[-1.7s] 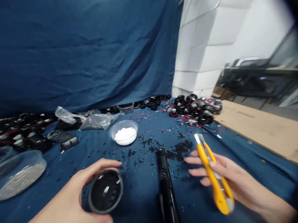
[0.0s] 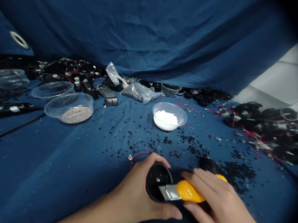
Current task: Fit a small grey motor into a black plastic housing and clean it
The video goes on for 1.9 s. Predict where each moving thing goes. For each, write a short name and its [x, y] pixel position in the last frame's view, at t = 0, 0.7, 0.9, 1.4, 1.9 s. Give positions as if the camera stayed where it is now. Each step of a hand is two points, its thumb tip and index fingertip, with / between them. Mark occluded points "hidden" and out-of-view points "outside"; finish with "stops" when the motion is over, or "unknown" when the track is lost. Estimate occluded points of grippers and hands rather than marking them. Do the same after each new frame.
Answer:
round black plastic housing: [158, 182] [161, 189] [161, 192] stops
left hand: [182, 222]/[168, 169] [173, 204]/[173, 180] [174, 207]/[173, 182] [177, 210]/[175, 182] [179, 216]/[175, 185]
right hand: [187, 199]/[183, 183] [188, 201]/[183, 182] [188, 201]/[183, 181] [192, 206]/[185, 185] unknown

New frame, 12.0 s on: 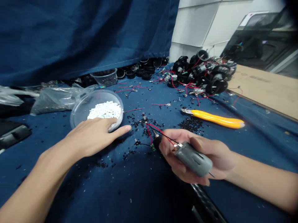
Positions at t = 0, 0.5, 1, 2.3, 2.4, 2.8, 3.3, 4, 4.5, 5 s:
small grey motor with red wires: [194, 159] [191, 161] [180, 156] [179, 156] [180, 156] [182, 149] [189, 140] [189, 137] stops
clear bowl of small white parts: [98, 111] [95, 113] [97, 115] [104, 115] [105, 113] [109, 113] stops
left hand: [130, 128]/[114, 135] [124, 118]/[117, 134] [118, 118]/[111, 128] [121, 122]/[118, 121] [122, 122]/[117, 124] [124, 117]/[114, 124] [124, 118]/[115, 121] [119, 114]/[115, 112] [119, 112]/[117, 111] [116, 106]/[108, 111]
right hand: [193, 139]/[170, 152] [188, 141]/[166, 154] [173, 139]/[164, 152] [173, 138]/[162, 153] [172, 136]/[162, 153] [174, 134]/[166, 148] [181, 124]/[175, 135] [180, 120]/[178, 130] stops

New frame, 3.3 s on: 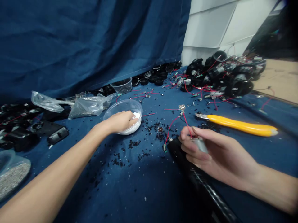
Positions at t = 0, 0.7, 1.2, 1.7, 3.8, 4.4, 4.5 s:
small grey motor with red wires: [199, 145] [200, 143] [201, 141] [200, 142] hidden [150, 203] [152, 194]
left hand: [137, 122]/[130, 124] [133, 118]/[130, 116] [133, 116]/[131, 115] [131, 111]/[124, 116] [111, 207]/[121, 203] outside/[109, 217] outside/[112, 207]
right hand: [192, 130]/[185, 139] [191, 125]/[189, 135] stops

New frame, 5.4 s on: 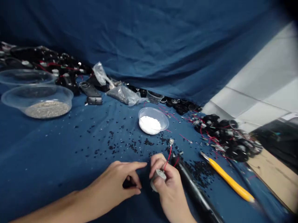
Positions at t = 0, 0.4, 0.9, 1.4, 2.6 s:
small grey motor with red wires: [158, 179] [150, 177] [146, 180] [146, 182] [147, 175]
left hand: [139, 190]/[149, 170] [140, 190]/[149, 166] [140, 188]/[148, 166] [139, 187]/[147, 177] [136, 178]/[148, 168]
right hand: [154, 177]/[153, 181] [140, 180]/[145, 179] [139, 183]/[143, 177] [137, 188]/[143, 178] [145, 180]/[144, 171]

